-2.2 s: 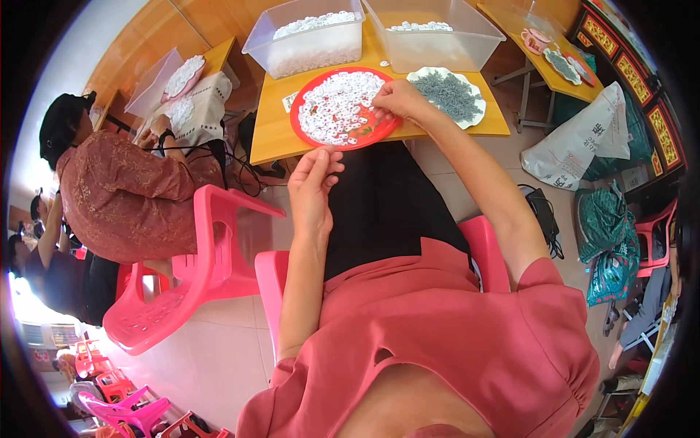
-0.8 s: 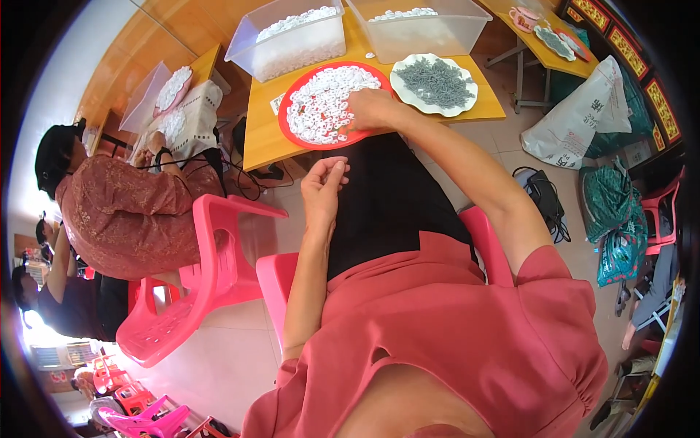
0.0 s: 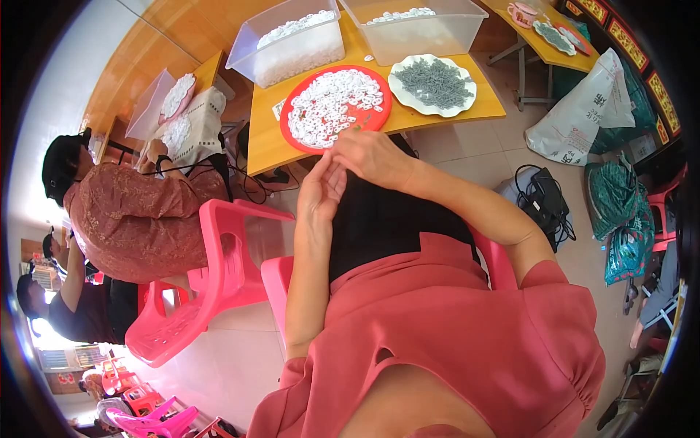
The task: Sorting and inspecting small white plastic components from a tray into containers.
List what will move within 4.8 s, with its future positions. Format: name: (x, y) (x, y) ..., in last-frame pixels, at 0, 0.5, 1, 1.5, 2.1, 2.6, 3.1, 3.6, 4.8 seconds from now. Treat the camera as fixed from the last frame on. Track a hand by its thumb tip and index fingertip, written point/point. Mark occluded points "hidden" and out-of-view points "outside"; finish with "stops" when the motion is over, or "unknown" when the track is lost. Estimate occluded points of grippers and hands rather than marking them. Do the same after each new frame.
small white plastic shell: hidden hidden hidden hidden hidden (292, 154) (298, 160) (296, 164) (299, 166)
left hand: (327, 162)/(333, 160) (333, 164)/(340, 164) (346, 122)/(350, 121) (379, 110)/(384, 105) (378, 104)/(375, 101) (295, 164)/(295, 145) (297, 170)/(298, 154) (298, 174)/(292, 150) (300, 177)/(289, 160)
right hand: (344, 167)/(347, 162) (355, 171)/(356, 167) (378, 105)/(378, 105) (402, 92)/(400, 95) (405, 90)/(405, 93) (314, 144)/(315, 142) (318, 155)/(317, 155) (311, 166)/(312, 164) (314, 172)/(318, 167)

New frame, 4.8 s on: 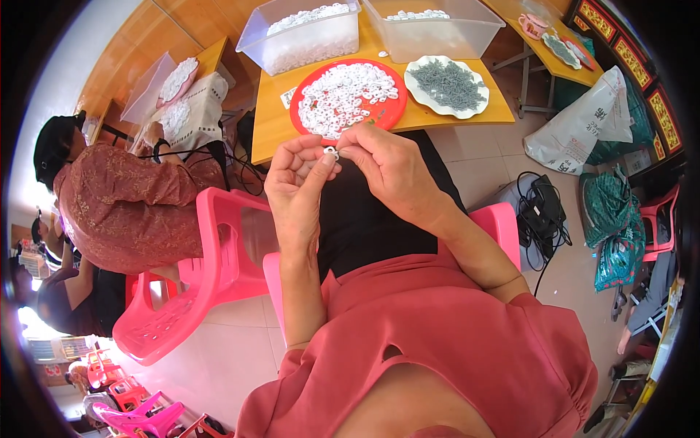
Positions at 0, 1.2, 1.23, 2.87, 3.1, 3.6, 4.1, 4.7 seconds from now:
small white plastic shell: (330, 153) (338, 161) (338, 160) (339, 144) (325, 143) (329, 142) (347, 137) (340, 137)
left hand: (332, 165)/(319, 146) (338, 170)/(334, 161) (339, 171)/(335, 161) (335, 153)/(334, 148) (321, 150)/(320, 145) (322, 149)/(322, 144) (342, 150)/(340, 145) (335, 145)/(333, 140)
right hand: (350, 160)/(355, 155) (354, 163)/(358, 159) (355, 163)/(359, 160) (365, 141)/(361, 140) (390, 96)/(390, 95) (377, 95)/(382, 93) (361, 140)/(355, 137) (361, 125)/(350, 120)

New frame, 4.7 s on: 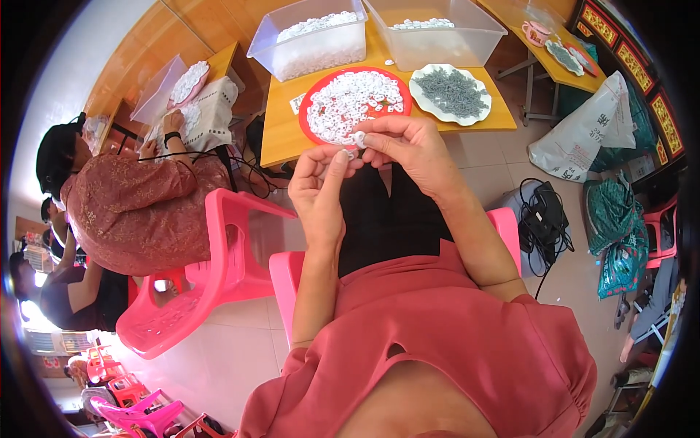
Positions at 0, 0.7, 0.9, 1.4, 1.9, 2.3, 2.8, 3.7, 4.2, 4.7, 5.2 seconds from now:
small white plastic shell: (349, 154) (346, 159) (347, 160) (350, 161) (352, 159) (353, 166) (352, 181) (343, 175) (344, 185) (345, 181) (340, 173)
small white plastic shell: (359, 139) (356, 147) (356, 148) (353, 158) (352, 156) (353, 164) (352, 178) (343, 174) (344, 184) (345, 181) (340, 173)
left hand: (344, 163)/(342, 157) (343, 166)/(341, 161) (344, 167)/(342, 163) (347, 171)/(344, 166) (347, 171)/(343, 165) (351, 176)/(362, 158) (348, 191)/(355, 167) (329, 188)/(342, 164) (328, 198)/(349, 165) (328, 194)/(352, 167) (323, 184)/(343, 159)
right hand: (370, 144)/(359, 137) (365, 155)/(356, 146) (365, 157)/(356, 148) (365, 166)/(355, 156) (365, 162)/(357, 154) (369, 171)/(380, 164) (365, 186)/(398, 179) (349, 195)/(350, 191) (351, 204)/(364, 194) (350, 204)/(359, 185) (346, 197)/(351, 179)

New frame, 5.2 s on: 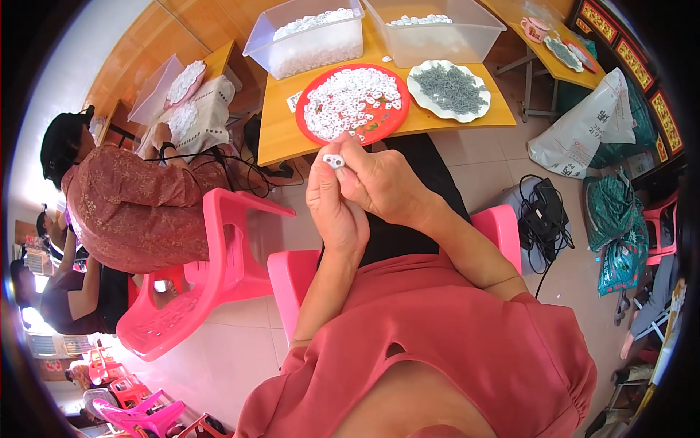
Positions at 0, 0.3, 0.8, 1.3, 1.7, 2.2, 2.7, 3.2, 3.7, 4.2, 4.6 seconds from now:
small white plastic shell: (334, 161) (330, 155) (335, 149) (346, 143) (345, 137) (333, 160) (336, 164) (336, 165) (336, 164) (338, 160) (341, 157)
small white plastic shell: (334, 161) (330, 155) (335, 149) (346, 143) (345, 137) (333, 160) (336, 162) (336, 164) (336, 162) (338, 160) (341, 156)
left hand: (317, 172)/(337, 147) (319, 168)/(334, 144) (326, 161)/(337, 141) (337, 160)/(334, 144) (342, 163)/(338, 141) (337, 174)/(342, 151) (330, 179)/(339, 153) (328, 181)/(335, 154) (333, 176)/(338, 151) (331, 177)/(339, 148) (337, 171)/(345, 144)
right hand: (340, 184)/(345, 166) (346, 165)/(346, 175) (354, 149)/(344, 167) (362, 147)/(355, 161) (361, 147)/(352, 160) (352, 168)/(341, 184) (355, 172)/(342, 180) (355, 173)/(343, 186) (361, 162)/(351, 184) (357, 167)/(352, 185) (360, 160)/(360, 183)

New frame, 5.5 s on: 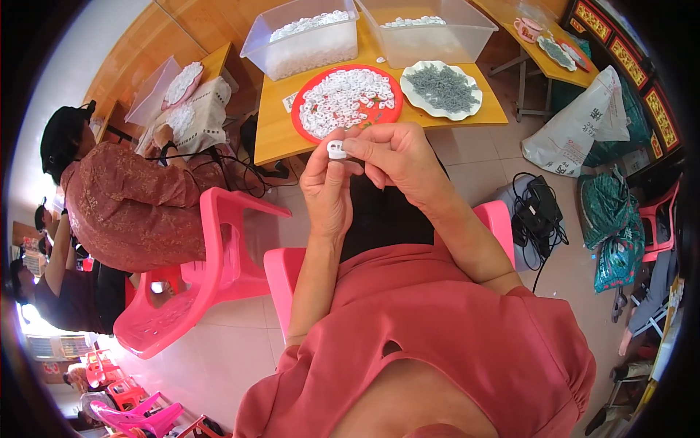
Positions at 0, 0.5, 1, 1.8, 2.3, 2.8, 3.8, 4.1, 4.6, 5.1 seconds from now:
small white plastic shell: (337, 149) (343, 155) (338, 156) (376, 21) hidden hidden hidden hidden hidden hidden
small white plastic shell: (337, 149) (343, 155) (338, 156) (376, 21) hidden hidden hidden hidden hidden hidden
left hand: (338, 167)/(337, 139) (345, 169)/(344, 144) (343, 167)/(341, 146) (345, 167)/(352, 160) (354, 176)/(360, 170) (339, 262)/(342, 254) (323, 304)/(321, 297) (325, 303)/(323, 297) (323, 299)/(324, 293) (338, 383)/(333, 375)
right hand: (351, 153)/(347, 167) (355, 157)/(354, 167) (350, 157)/(351, 172) (386, 73)/(386, 94) (379, 124)/(377, 134) (382, 138)/(387, 160) (362, 176)/(383, 178) (361, 177)/(381, 180) (365, 165)/(383, 168) (354, 219)/(371, 215)

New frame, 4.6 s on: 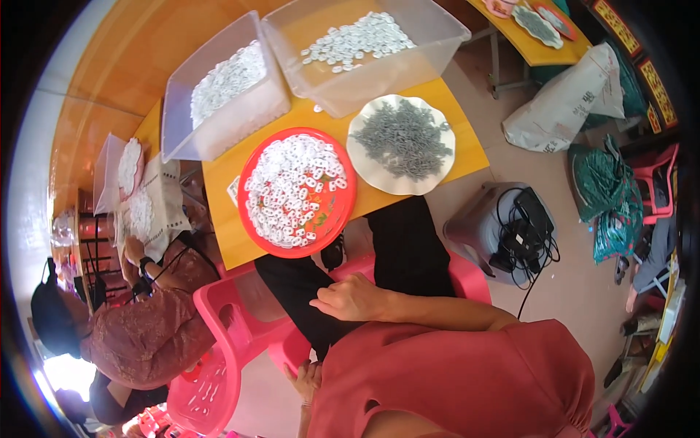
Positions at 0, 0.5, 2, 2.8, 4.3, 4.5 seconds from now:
left hand: (322, 379)/(322, 373) (352, 428)/(348, 419) (356, 422)/(349, 411) (374, 431)/(369, 418) (318, 422)/(316, 427) outside
right hand: (319, 314)/(338, 311) (325, 347)/(339, 342) (353, 340)/(354, 334) (355, 335)/(354, 331) stops

